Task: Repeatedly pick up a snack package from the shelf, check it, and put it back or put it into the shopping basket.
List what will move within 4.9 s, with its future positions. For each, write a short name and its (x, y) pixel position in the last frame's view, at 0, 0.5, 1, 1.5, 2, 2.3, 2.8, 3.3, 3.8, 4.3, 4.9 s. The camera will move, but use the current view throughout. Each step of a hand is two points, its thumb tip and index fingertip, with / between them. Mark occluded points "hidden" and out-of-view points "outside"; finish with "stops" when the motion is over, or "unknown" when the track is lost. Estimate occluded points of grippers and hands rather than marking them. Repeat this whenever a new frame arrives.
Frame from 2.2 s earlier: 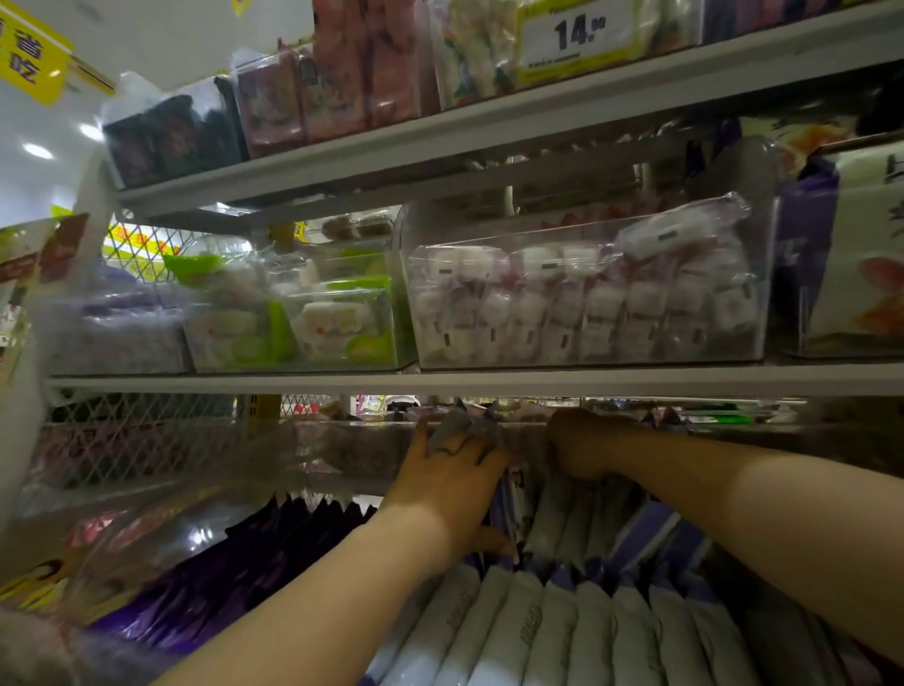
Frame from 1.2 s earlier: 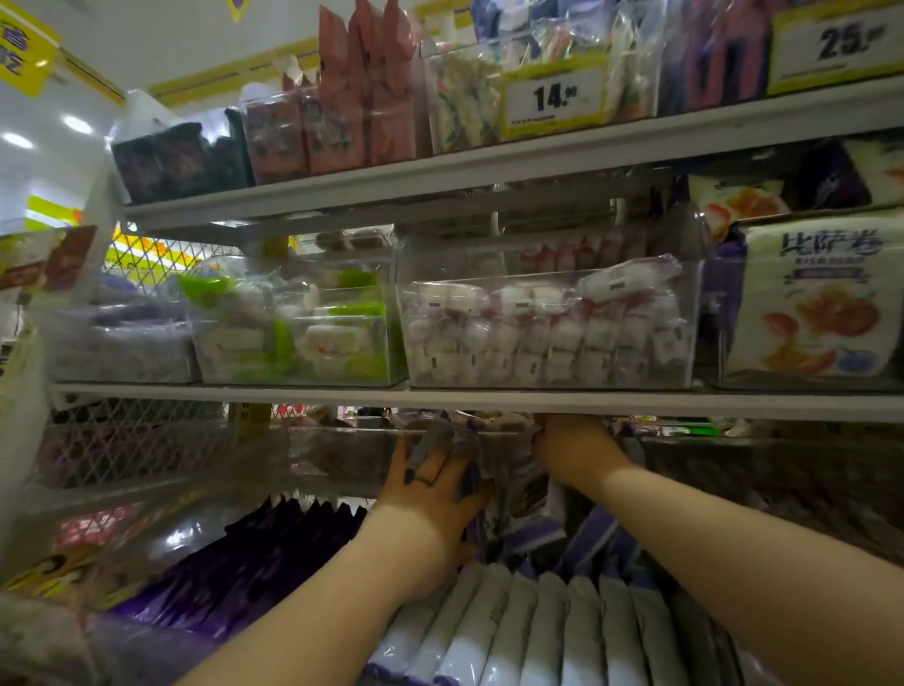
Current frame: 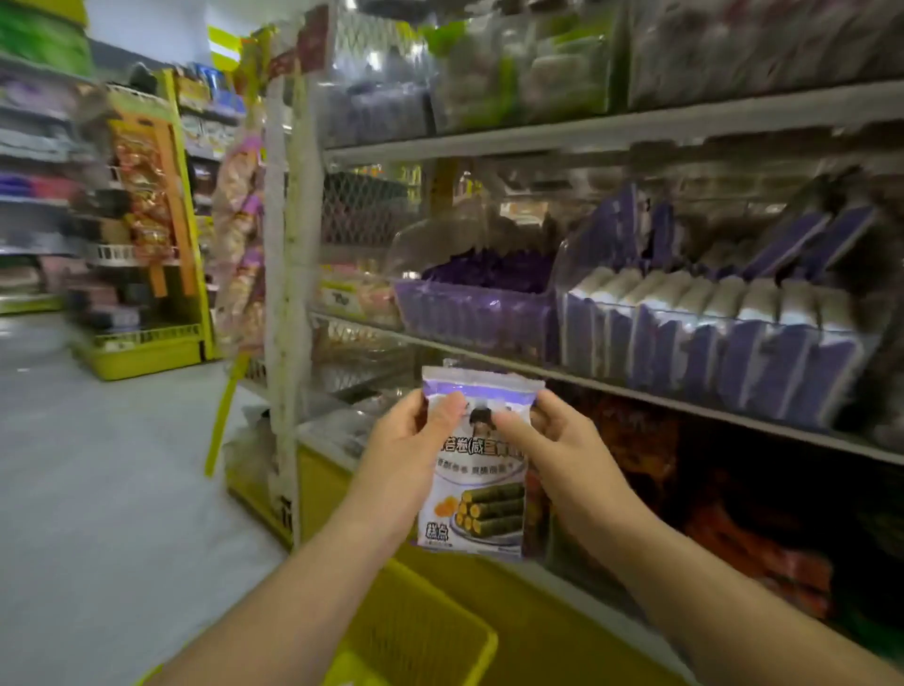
purple and white seaweed roll packet: (477, 464) (434, 538) (420, 526) (447, 506) (443, 504) (437, 514) (439, 514) (420, 505) (417, 499) (418, 501) (424, 520)
left hand: (468, 397)/(485, 398) (419, 493)/(431, 485) (385, 462)/(410, 466) (408, 522)/(424, 487) (439, 513)/(429, 465) (444, 525)/(437, 474) (432, 522)/(425, 470) (401, 521)/(395, 469) (406, 507)/(377, 450) (404, 505)/(377, 458) (440, 556)/(428, 474)
right hand: (486, 413)/(485, 381) (452, 482)/(435, 485) (442, 492)/(419, 495) (466, 498)/(433, 505) (446, 506)/(444, 496) (445, 508)/(435, 505) (435, 527)/(457, 470) (439, 544)/(434, 460) (453, 571)/(435, 482) (435, 569)/(434, 482) (434, 536)/(418, 497)

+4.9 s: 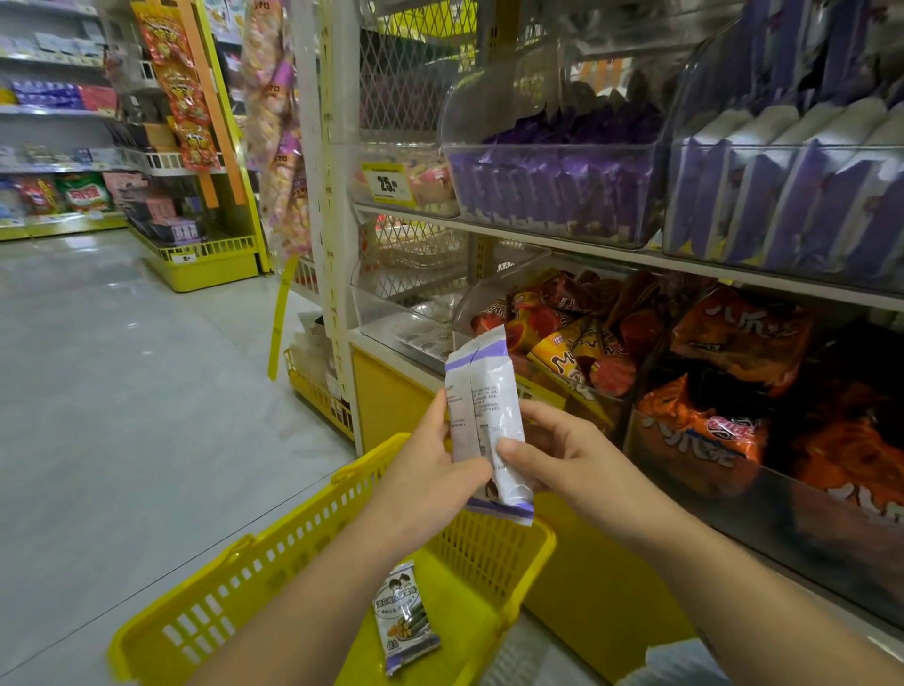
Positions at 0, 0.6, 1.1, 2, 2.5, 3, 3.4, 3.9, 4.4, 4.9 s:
purple and white seaweed roll packet: (487, 424) (485, 433) (482, 443) (687, 234) outside outside outside outside outside (866, 65)
left hand: (504, 462)/(492, 375) (480, 450)/(463, 379) (447, 411)/(462, 420) (666, 209)/(701, 183) (861, 1)/outside (851, 66)/outside (844, 98)/outside (875, 40)/outside (867, 58)/outside (815, 59)/(838, 53)
right hand: (498, 442)/(480, 400) (492, 452)/(472, 406) (493, 461)/(465, 424) (770, 281)/(743, 186) outside outside outside outside outside (880, 8)/(868, 15)

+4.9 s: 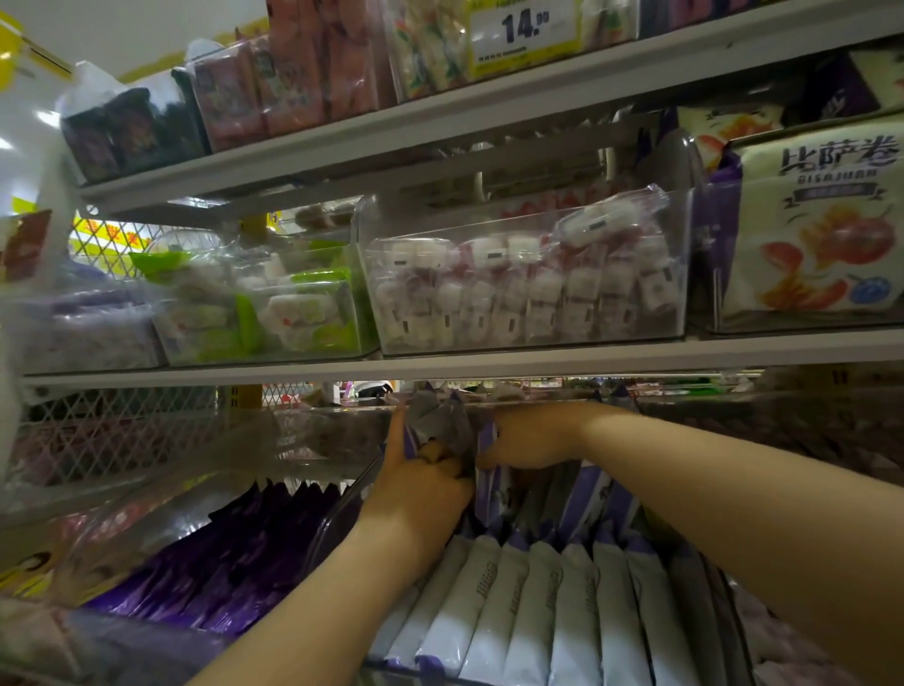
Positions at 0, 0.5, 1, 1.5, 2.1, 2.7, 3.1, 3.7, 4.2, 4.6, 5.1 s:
purple and white seaweed roll packet: hidden (553, 485) (579, 500) (580, 498) (533, 480) (518, 477) (493, 493) outside outside outside outside
left hand: (449, 480)/(469, 464) (517, 500)/(522, 495) (493, 511)/(517, 504) (505, 461)/(525, 463) (529, 437)/(540, 429) (531, 504)/(530, 436) (474, 488)/(480, 479) outside outside outside outside
right hand: (471, 457)/(474, 446) (539, 499)/(546, 483) (568, 524)/(573, 501) (575, 525)/(572, 497) (528, 505)/(503, 402) (513, 461)/(504, 434) (500, 510)/(491, 465) outside outside outside outside

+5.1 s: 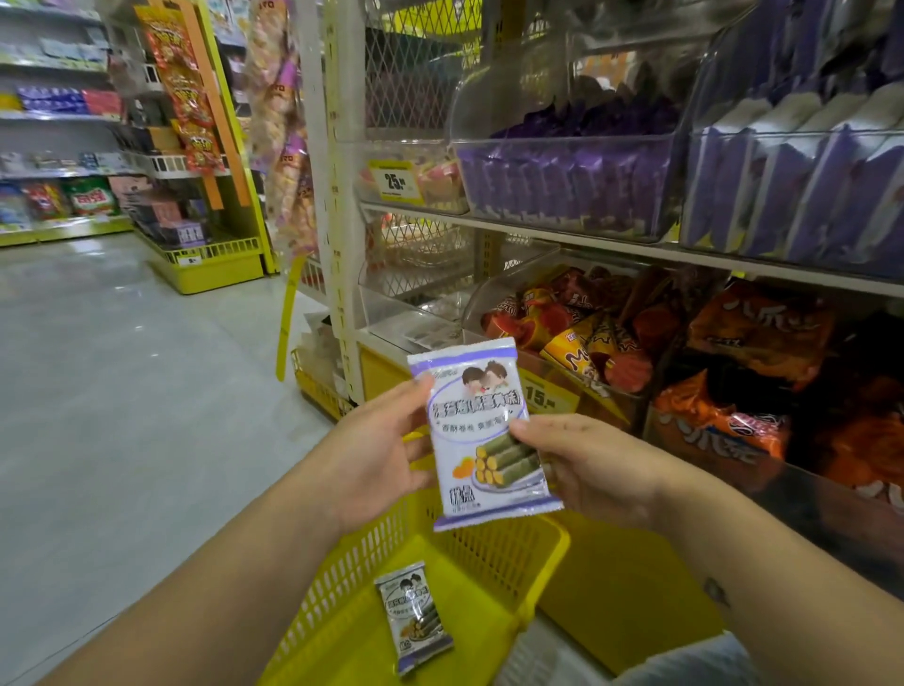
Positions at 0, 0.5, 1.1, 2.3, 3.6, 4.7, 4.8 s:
purple and white seaweed roll packet: (483, 434) (507, 389) (499, 391) (458, 383) (473, 432) (511, 383) (565, 355)
left hand: (442, 385)/(461, 385) (485, 455)/(474, 369) (530, 476)/(508, 379) (439, 410)/(404, 334) (466, 445)/(462, 392) (509, 401)/(503, 343) (562, 372)/(562, 310)
right hand: (506, 428)/(479, 450) (535, 387)/(495, 397) (514, 379)/(479, 396) (508, 440)/(484, 359) (475, 450)/(455, 416) (536, 477)/(526, 377) (586, 432)/(587, 336)

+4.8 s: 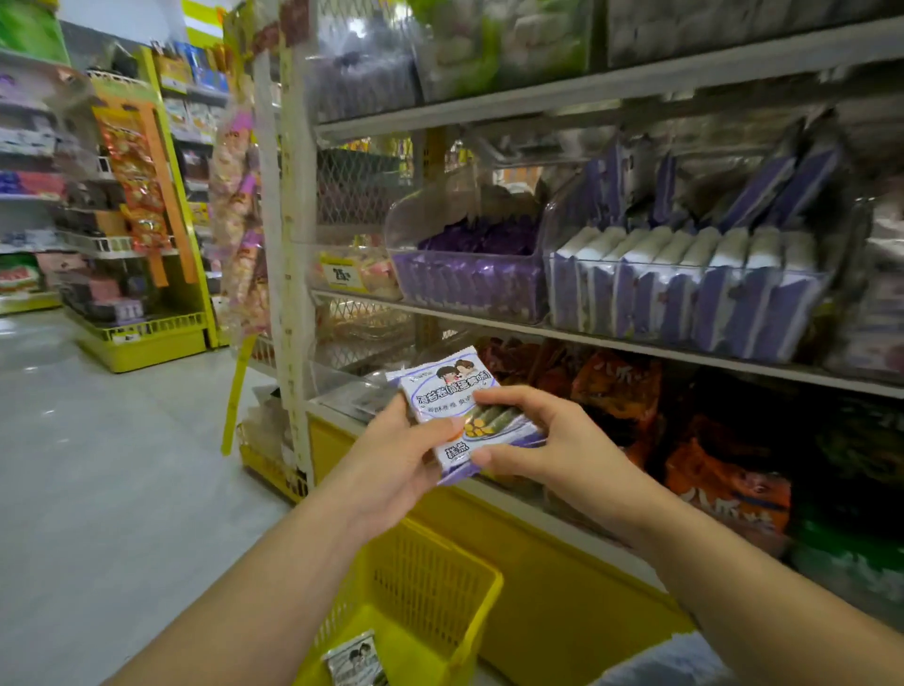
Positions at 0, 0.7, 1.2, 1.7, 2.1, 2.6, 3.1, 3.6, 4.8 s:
purple and white seaweed roll packet: (465, 412) (761, 145) (711, 179) (709, 164) (697, 189) (701, 191) (707, 193) (709, 183) (709, 183)
purple and white seaweed roll packet: (760, 184) (760, 184) (760, 184) (760, 184) (760, 184) (760, 184) (760, 184) (767, 167) (607, 204)
left hand: (461, 424)/(462, 380) (652, 186)/(661, 174) (666, 181)/(675, 142) (678, 217)/(677, 158) (670, 192)/(685, 145) (661, 183)/(693, 144) (656, 206)/(677, 191) (676, 207)/(691, 188) (602, 234)/(600, 209)
right hand: (471, 462)/(472, 398) (731, 142)/(745, 117) (688, 165)/(688, 144) (687, 145)/(702, 132) (682, 172)/(683, 164) (683, 175)/(696, 153) (689, 176)/(688, 149) (743, 200)/(725, 172) (605, 249)/(607, 145)

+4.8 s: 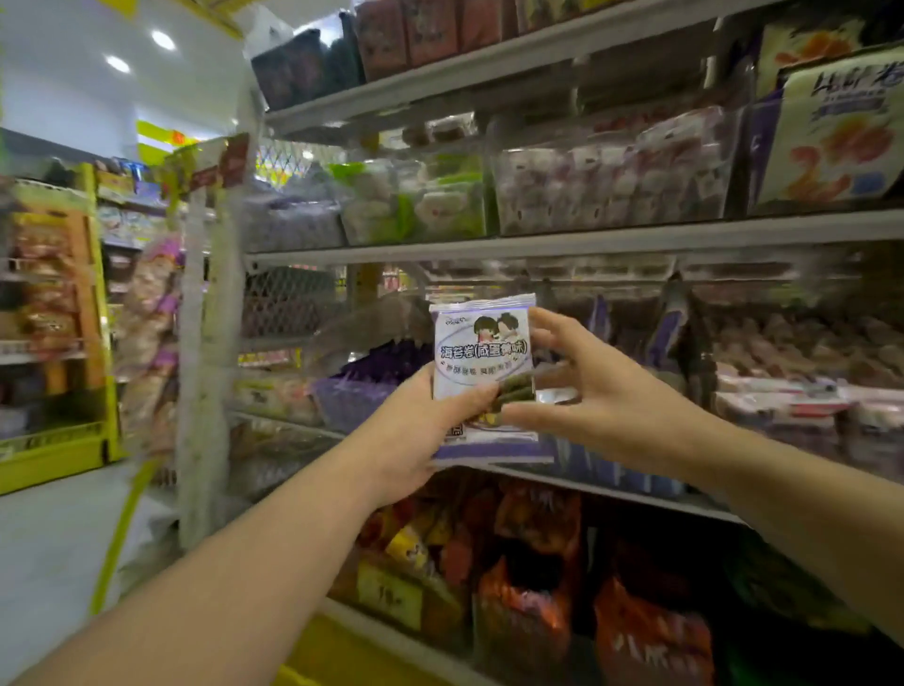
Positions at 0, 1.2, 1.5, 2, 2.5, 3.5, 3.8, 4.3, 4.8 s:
purple and white seaweed roll packet: (489, 380) outside (306, 678) (329, 646) (310, 633) (316, 662) (300, 631) (294, 636) (318, 652)
left hand: (499, 389)/(500, 359) (282, 614)/(307, 609) (254, 605)/(286, 600) (300, 652)/(332, 633) (320, 634)/(305, 568) (302, 636)/(316, 590) (272, 625)/(288, 583) (263, 622)/(281, 592) (331, 681)/(329, 605)
right hand: (495, 414)/(492, 319) (346, 600)/(321, 631) (325, 646)/outside (351, 627)/(321, 660) (318, 633)/(292, 632) (300, 667)/(300, 607) (320, 645)/(296, 608) (337, 684)/(308, 632) (322, 662)/(296, 645)

